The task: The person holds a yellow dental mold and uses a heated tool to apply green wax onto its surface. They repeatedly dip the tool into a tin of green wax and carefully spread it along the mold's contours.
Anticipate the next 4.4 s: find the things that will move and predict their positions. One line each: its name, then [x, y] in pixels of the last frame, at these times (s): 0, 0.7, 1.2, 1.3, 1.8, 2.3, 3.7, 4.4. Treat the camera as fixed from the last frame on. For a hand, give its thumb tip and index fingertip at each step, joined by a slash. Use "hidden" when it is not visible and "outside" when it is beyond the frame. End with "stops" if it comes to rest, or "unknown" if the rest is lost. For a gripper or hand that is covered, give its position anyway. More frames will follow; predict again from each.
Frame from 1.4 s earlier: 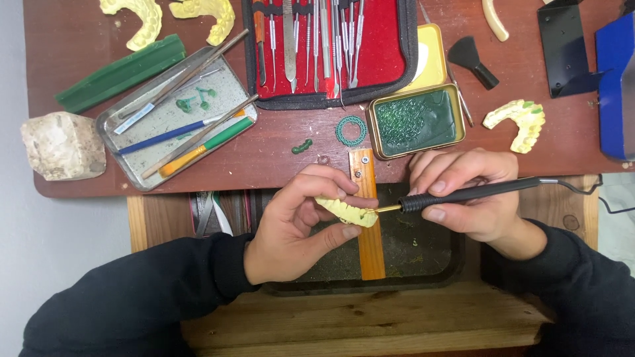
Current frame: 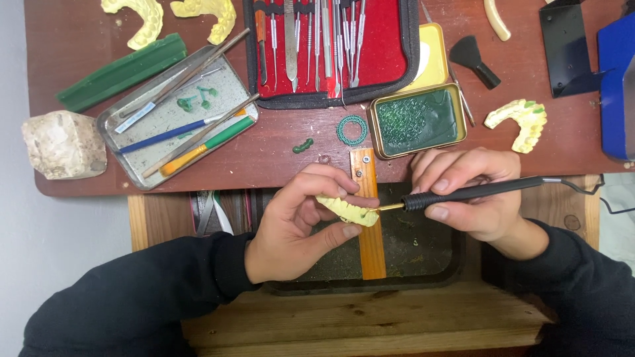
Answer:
yellow dental mold with a small green spot: [348, 212] [348, 212] [349, 213] [350, 214] [349, 211] [350, 206] [351, 187] [350, 188]
black electric wax pen with brass tip: [467, 193] [468, 192] [480, 182] [494, 176] [521, 153] [526, 142] [509, 143] [510, 143]
left hand: [356, 231]/[345, 201] [355, 231]/[344, 201] [351, 232]/[347, 194] [347, 232]/[347, 192] [344, 236]/[355, 193] [359, 250]/[353, 187] [356, 223]/[354, 164] [356, 224]/[355, 171]
right hand: [429, 212]/[439, 191] [430, 212]/[440, 190] [452, 197]/[461, 174] [467, 189]/[473, 167] [482, 158]/[500, 140] [470, 130]/[493, 125] [448, 130]/[464, 125] [449, 130]/[465, 125]

